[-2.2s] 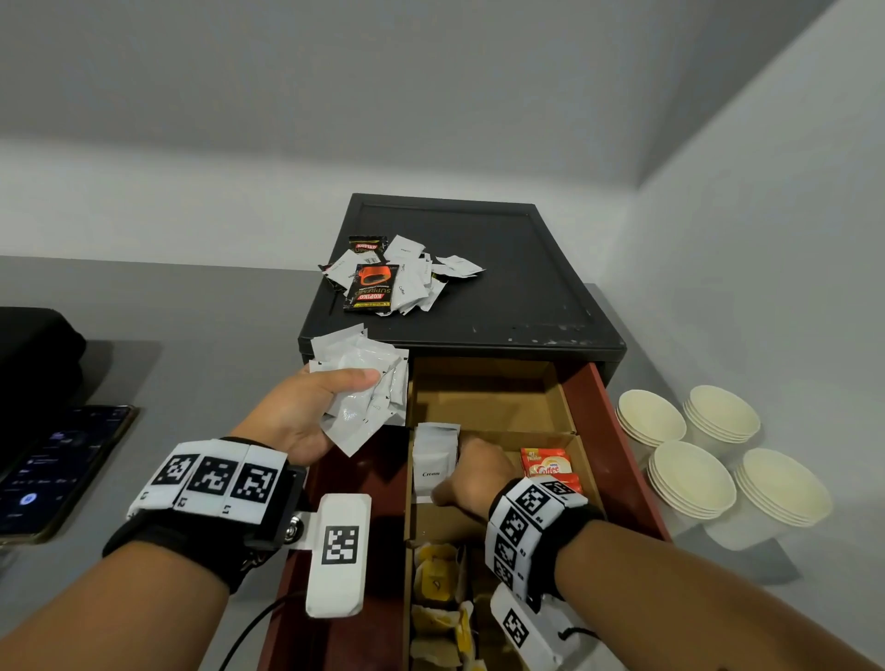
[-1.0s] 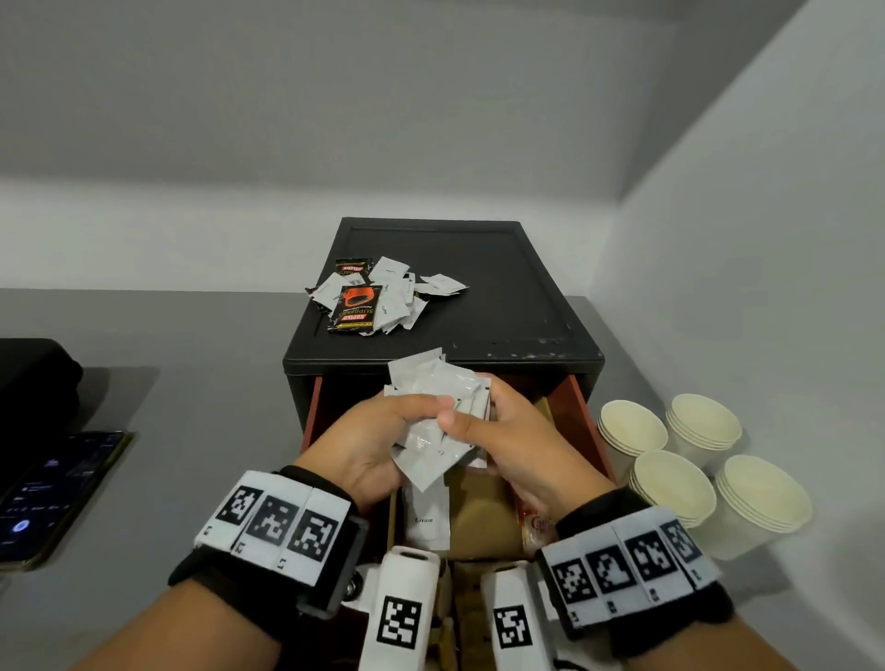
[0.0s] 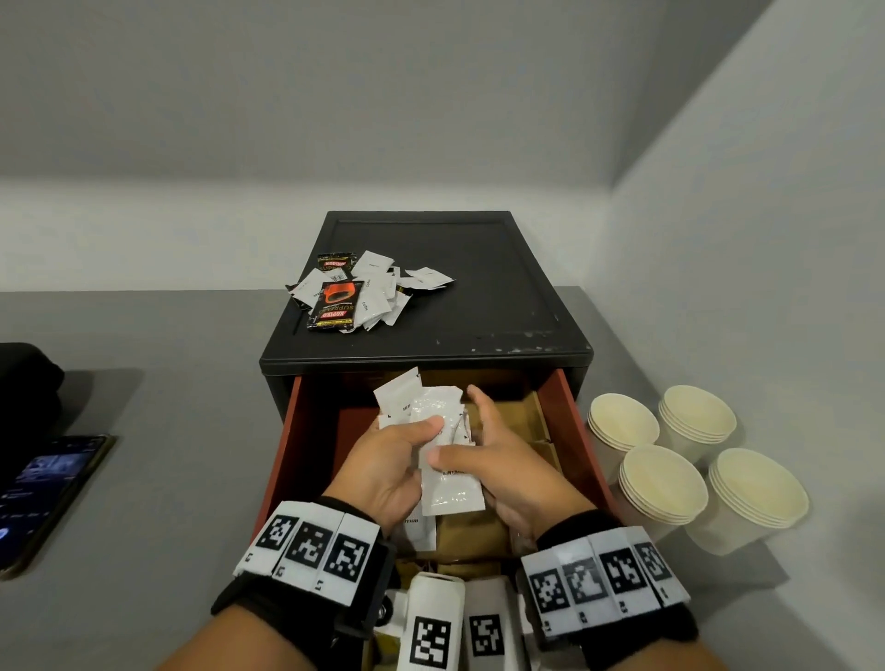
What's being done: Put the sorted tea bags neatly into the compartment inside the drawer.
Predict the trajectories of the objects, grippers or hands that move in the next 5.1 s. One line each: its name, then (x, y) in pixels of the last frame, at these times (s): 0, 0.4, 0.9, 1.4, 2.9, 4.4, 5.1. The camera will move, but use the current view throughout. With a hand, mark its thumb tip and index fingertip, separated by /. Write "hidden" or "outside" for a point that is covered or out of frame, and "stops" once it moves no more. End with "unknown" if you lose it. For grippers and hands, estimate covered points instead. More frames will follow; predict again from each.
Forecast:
bunch of white tea bags: (433, 440) (407, 428) (396, 414) (406, 418) (399, 429) (421, 427) (407, 423)
left hand: (446, 424)/(449, 402) (419, 409)/(425, 395) (413, 411)/(403, 382) (421, 414)/(415, 381) (412, 430)/(418, 425) (420, 416)/(413, 391) (418, 423)/(423, 397)
right hand: (423, 463)/(461, 383) (441, 468)/(418, 464) (477, 393)/(470, 382) (408, 411)/(413, 384) (412, 432)/(420, 430) (414, 430)/(435, 428) (440, 426)/(418, 414)

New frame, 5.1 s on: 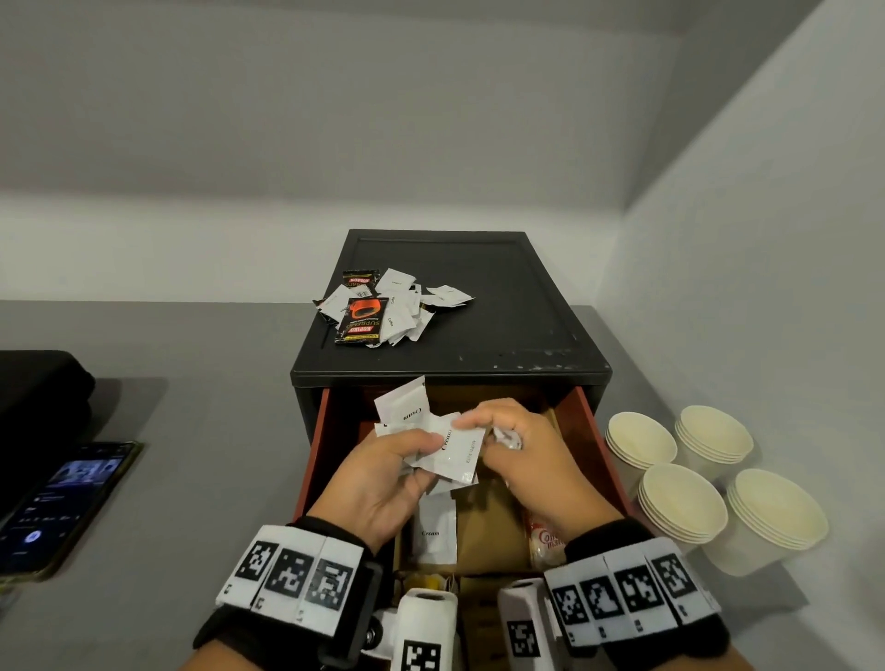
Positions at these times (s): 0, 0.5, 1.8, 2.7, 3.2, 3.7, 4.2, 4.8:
bunch of white tea bags: (436, 437) (459, 451) (442, 443) (459, 433) (458, 426) (533, 446) (539, 442) (527, 449)
left hand: (446, 437)/(449, 412) (477, 449)/(464, 408) (438, 431)/(427, 408) (460, 427)/(454, 405) (465, 419)/(462, 397) (423, 389)/(446, 391) (457, 416)/(452, 409) (456, 425)/(460, 400)
right hand: (468, 441)/(448, 429) (445, 479)/(441, 426) (486, 430)/(490, 414) (452, 461)/(459, 406) (457, 451)/(467, 395) (512, 434)/(492, 387) (526, 410)/(500, 388) (492, 439)/(488, 398)

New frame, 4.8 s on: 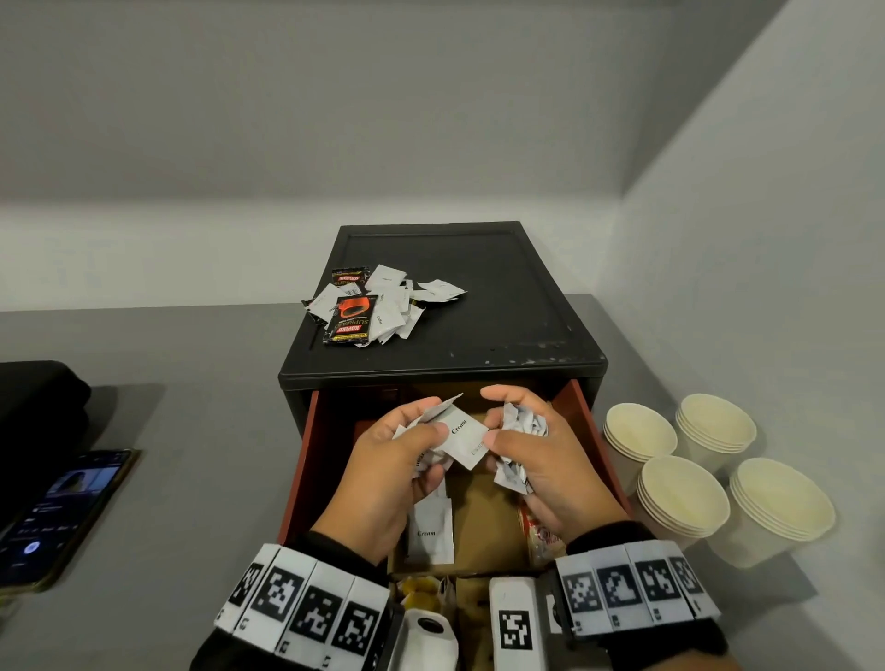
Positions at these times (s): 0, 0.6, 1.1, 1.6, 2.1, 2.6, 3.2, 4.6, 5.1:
bunch of white tea bags: (517, 445) (490, 448) (515, 435) (520, 432) (513, 432) (520, 430) (516, 430) (441, 491) (446, 522)
left hand: (443, 424)/(448, 398) (459, 436)/(458, 405) (428, 406)/(447, 390) (442, 427)/(442, 410) (463, 439)/(470, 420) (447, 434)/(444, 391) (454, 423)/(458, 422) (435, 484)/(457, 485) (415, 472)/(419, 475)
right hand: (481, 437)/(475, 395) (513, 420)/(467, 394) (484, 444)/(481, 384) (491, 410)/(496, 376) (507, 413)/(482, 374) (489, 426)/(496, 387) (490, 427)/(489, 385) (432, 508)/(430, 420) (450, 544)/(437, 498)

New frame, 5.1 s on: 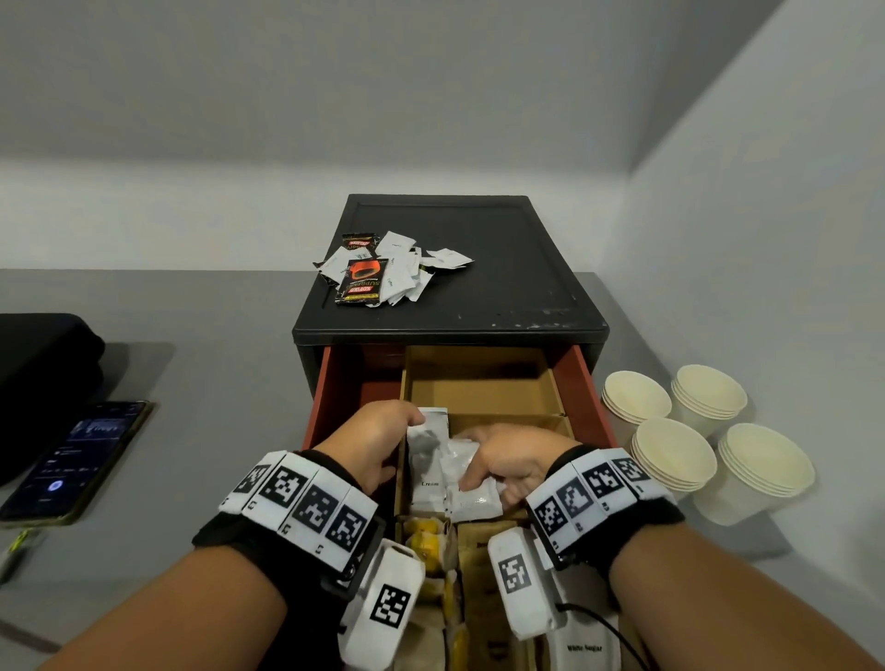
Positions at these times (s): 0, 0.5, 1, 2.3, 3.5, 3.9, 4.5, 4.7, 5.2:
bunch of white tea bags: (451, 473) (435, 466) (424, 459) stops
left hand: (423, 425)/(426, 430) (419, 441)/(431, 461) (425, 442)/(442, 468) (445, 440)/(427, 448) unknown
right hand: (454, 492)/(442, 453) (437, 480)/(450, 464) (411, 519)/(425, 484) (437, 463)/(451, 437) (476, 470)/(442, 452) (464, 468)/(441, 454) (452, 461)/(436, 449) (446, 453)/(436, 446) (437, 433)/(434, 437)

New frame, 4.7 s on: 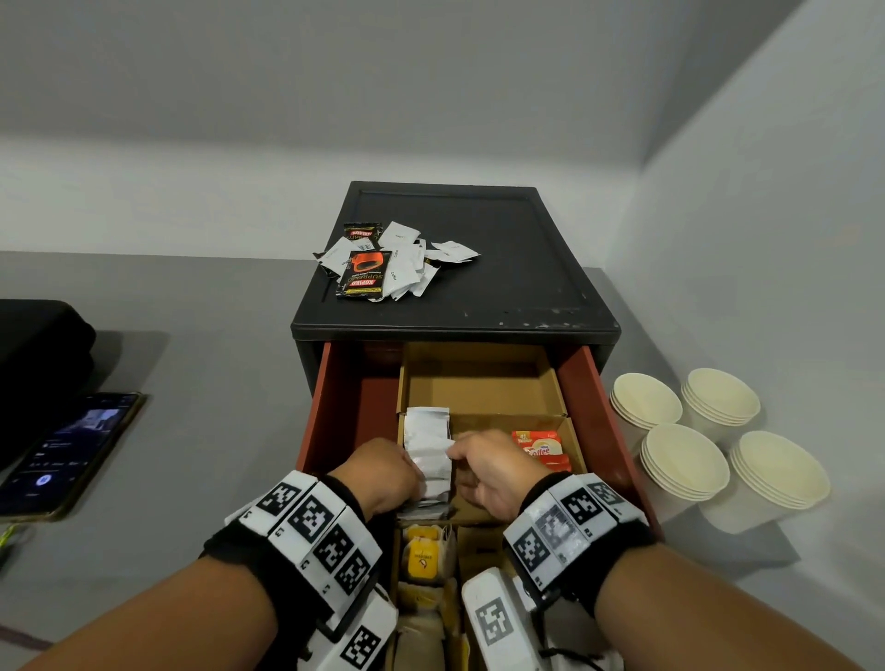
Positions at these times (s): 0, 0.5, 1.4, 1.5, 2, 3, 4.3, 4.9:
bunch of white tea bags: (429, 462) (428, 462) (422, 462) (421, 462) (422, 459) (431, 454) (429, 424) (429, 424)
black and orange sachet: (364, 273) (364, 273) (364, 273) (364, 273) (364, 273) (364, 273) (365, 257) (396, 201)
left hand: (418, 484)/(421, 478) (418, 469)/(391, 442) (417, 484)/(404, 446) (417, 481)/(403, 453) (437, 483)/(433, 469) (439, 494)/(396, 436) (368, 274)/(353, 278) (349, 203)/(348, 187)
right hand: (447, 455)/(436, 447) (438, 433)/(435, 437) (436, 430)/(422, 447) (439, 423)/(423, 446) (445, 409)/(425, 433) (448, 408)/(427, 426) (456, 247)/(435, 220) (401, 199)/(410, 199)

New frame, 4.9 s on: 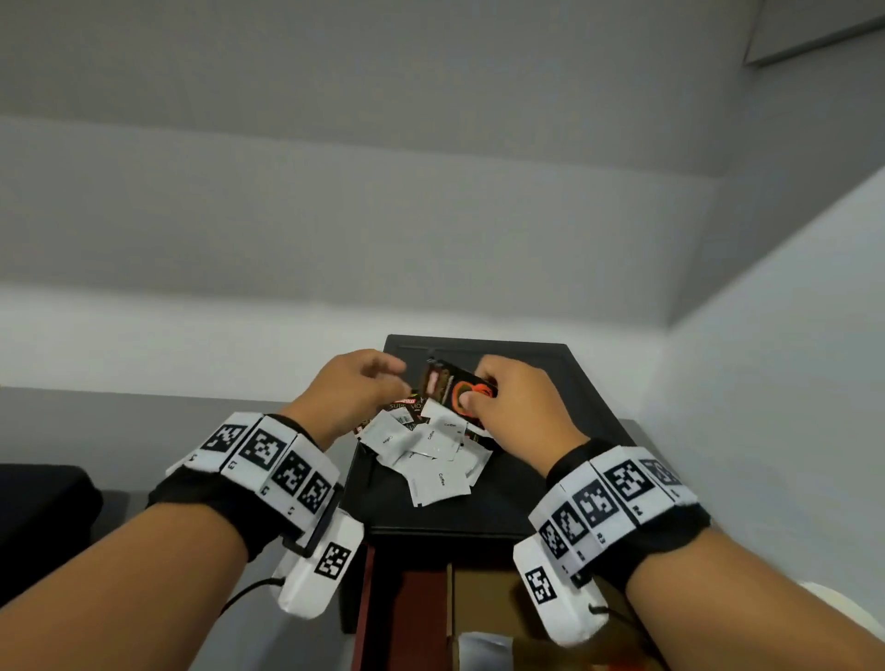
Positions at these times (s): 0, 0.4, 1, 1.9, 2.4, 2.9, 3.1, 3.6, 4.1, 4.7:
black and orange sachet: (459, 392) (502, 430) (520, 431) (551, 433) (588, 401) (588, 417) (567, 409) hidden hidden hidden
black and orange sachet: (405, 405) (405, 405) (407, 416) (522, 403) hidden hidden hidden hidden hidden hidden
black and orange sachet: hidden hidden hidden hidden hidden (448, 391) (491, 355) (560, 402) (567, 420) hidden
black and orange sachet: hidden hidden hidden hidden hidden (445, 430) (445, 430) (420, 430) (419, 436) (542, 395)
left hand: (409, 390)/(408, 373) (380, 445)/(382, 429) (427, 467)/(410, 462) (498, 386)/(525, 381) (465, 412)/(451, 415) (434, 392)/(431, 402) (474, 362)/(481, 376) (421, 404)/(401, 399) (421, 429)/(402, 405) (522, 371)/(534, 358)
right hand: (464, 390)/(475, 392) (507, 428)/(505, 423) (448, 509)/(437, 483) (537, 393)/(521, 400) (583, 400)/(570, 368) (578, 416)/(568, 398) (546, 385)/(540, 390) (554, 389)/(587, 329) (561, 405)/(546, 383) (518, 378)/(513, 377)

